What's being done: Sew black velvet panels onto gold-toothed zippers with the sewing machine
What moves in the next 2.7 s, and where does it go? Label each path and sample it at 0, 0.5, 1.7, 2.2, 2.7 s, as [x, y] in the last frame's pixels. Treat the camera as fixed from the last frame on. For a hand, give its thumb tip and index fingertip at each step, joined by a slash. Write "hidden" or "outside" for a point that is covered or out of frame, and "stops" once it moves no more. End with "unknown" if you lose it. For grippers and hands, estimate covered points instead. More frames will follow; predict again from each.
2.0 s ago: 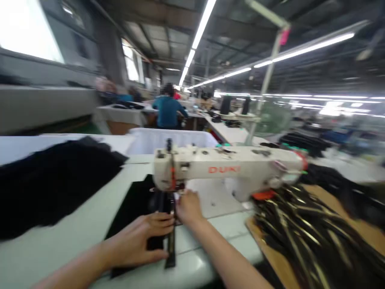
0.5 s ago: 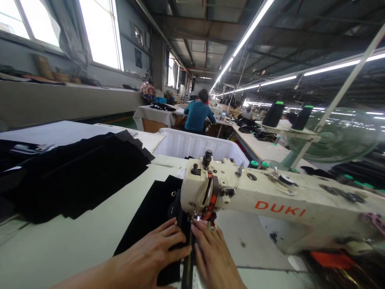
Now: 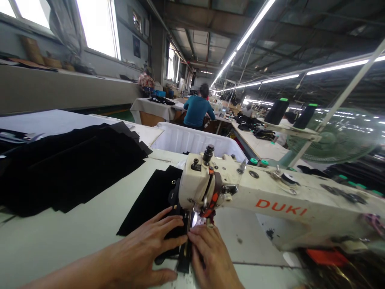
gold-toothed black zipper: [187, 233] [189, 225] [161, 230] [174, 245] [187, 261]
black velvet panel with leather tab and ring: [156, 205] [158, 194] [164, 255] [200, 254] [234, 253]
plain black velvet panel with edge strip: hidden hidden [64, 169] [78, 165] [101, 285]
left hand: [168, 279]/[192, 239] [174, 266]/[193, 224] [155, 220]/[149, 214] [66, 158]/[67, 151] [115, 240]/[127, 253]
right hand: [198, 246]/[185, 233] [198, 244]/[189, 223] unknown

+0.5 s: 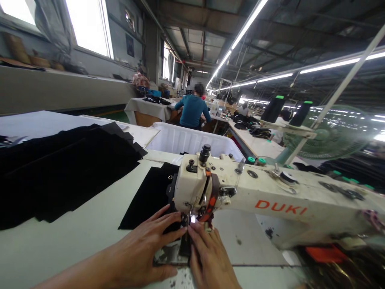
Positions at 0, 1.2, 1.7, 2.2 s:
gold-toothed black zipper: [186, 229] [157, 236] [170, 251] [185, 268]
black velvet panel with leather tab and ring: [153, 197] [160, 263] [198, 260] [233, 257]
plain black velvet panel with edge strip: hidden [46, 174] [64, 169] outside
left hand: [171, 273]/[191, 228] [150, 225]/[144, 219] [50, 162]/[52, 154] [104, 251]/[118, 264]

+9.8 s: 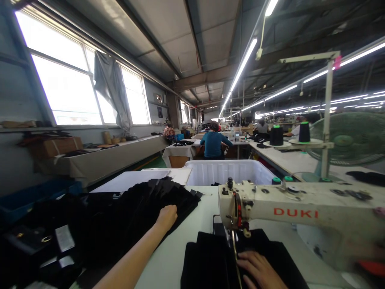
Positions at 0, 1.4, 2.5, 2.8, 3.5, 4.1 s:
gold-toothed black zipper: [236, 261] [237, 270] [236, 264] stops
black velvet panel with leather tab and ring: [269, 258] [272, 265] [266, 255] [265, 253] [265, 252] [263, 248]
plain black velvet panel with edge strip: [205, 263] [206, 255] stops
left hand: [179, 211]/[177, 207] [231, 272]/[234, 244] [229, 270]/[236, 242] [228, 269]/[237, 243] [226, 265]/[233, 244] [229, 264]/[235, 242]
right hand: [245, 274]/[235, 262] [240, 265]/[232, 252] [239, 269]/[234, 246] [240, 265]/[233, 246] [238, 261]/[233, 245] [240, 252]/[233, 240]

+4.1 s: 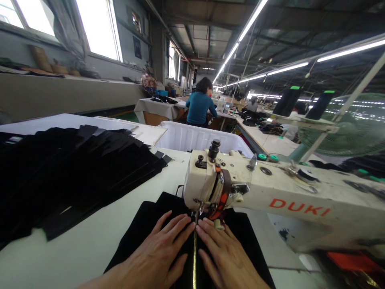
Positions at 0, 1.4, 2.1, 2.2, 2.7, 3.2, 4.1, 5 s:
gold-toothed black zipper: [195, 261] [198, 277] [197, 273] [198, 275] [198, 271] [197, 275] stops
black velvet panel with leather tab and ring: [238, 247] outside outside outside outside outside outside outside
plain black velvet panel with edge strip: [152, 241] [140, 287] [137, 285] [137, 286] [138, 282] stops
left hand: [183, 255]/[198, 228] outside outside outside outside outside outside outside
right hand: [204, 249]/[196, 228] outside outside outside outside outside outside outside

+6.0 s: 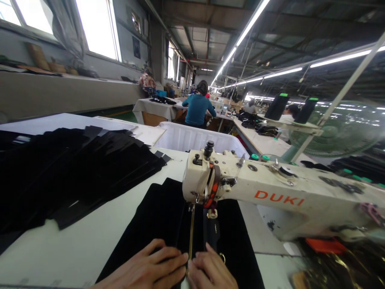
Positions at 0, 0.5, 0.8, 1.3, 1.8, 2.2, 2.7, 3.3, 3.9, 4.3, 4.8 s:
gold-toothed black zipper: [192, 229] [192, 216] [193, 212] [193, 214] [194, 211] [195, 213] [192, 213] [195, 212] [196, 216] [196, 214] [194, 213]
black velvet panel with leather tab and ring: [229, 239] [227, 227] [228, 223] [229, 218] [229, 214] [228, 211] [228, 213] [230, 212] [233, 213] [232, 209] [231, 210]
plain black velvet panel with edge strip: [152, 227] [155, 213] [159, 204] [163, 196] [163, 197] [166, 195] [163, 196] [162, 196] [161, 202] stops
left hand: [172, 286]/[201, 273] [171, 283]/[197, 242] [175, 267]/[196, 230] [181, 248]/[195, 221] [182, 247]/[194, 221] [181, 247]/[194, 223] [182, 235]/[194, 222] [179, 232]/[194, 222] stops
right hand: [197, 263]/[188, 271] [196, 240]/[188, 244] [196, 228]/[188, 230] [199, 221]/[198, 210] [202, 213]/[195, 204] [198, 204]/[196, 202] [198, 220]/[191, 217] [201, 220]/[199, 219] [204, 218]/[201, 218] [203, 222]/[202, 222] [202, 224]/[194, 217]

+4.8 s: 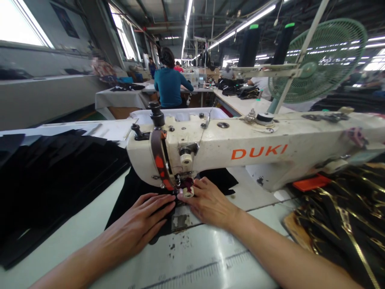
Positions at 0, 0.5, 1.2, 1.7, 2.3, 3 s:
plain black velvet panel with edge strip: [135, 197] [133, 191] [133, 189] [134, 185] [134, 183] [143, 184]
left hand: [163, 218]/[179, 204] [163, 219]/[178, 206] [163, 216]/[179, 204] [163, 209]/[179, 197] [164, 209]/[178, 195] [161, 193]/[168, 178]
right hand: [189, 203]/[180, 199] [189, 203]/[177, 200] [184, 206]/[176, 203] [184, 202]/[175, 199] [183, 198]/[177, 197] [185, 196]/[183, 200]

